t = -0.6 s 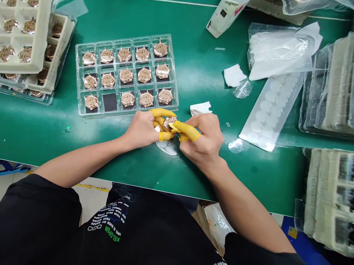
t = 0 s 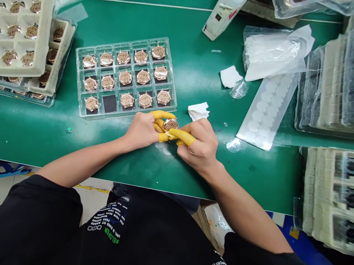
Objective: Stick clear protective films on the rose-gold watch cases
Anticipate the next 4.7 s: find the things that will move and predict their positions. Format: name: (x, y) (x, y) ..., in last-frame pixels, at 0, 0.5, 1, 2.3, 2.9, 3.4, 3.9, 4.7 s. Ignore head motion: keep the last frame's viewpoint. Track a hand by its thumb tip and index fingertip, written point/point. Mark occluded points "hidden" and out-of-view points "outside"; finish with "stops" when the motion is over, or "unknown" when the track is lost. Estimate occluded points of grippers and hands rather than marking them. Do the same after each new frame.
small yellow pointed stick: (172, 129) (172, 131) (179, 126) (175, 126) (168, 134) (194, 128) hidden hidden
right hand: (185, 134)/(169, 132) (187, 131)/(174, 131) (191, 126)/(182, 127) (191, 129)/(179, 129) (184, 133)/(170, 134) (200, 125)/(190, 114) (167, 129)/(171, 111) (165, 131)/(177, 106)

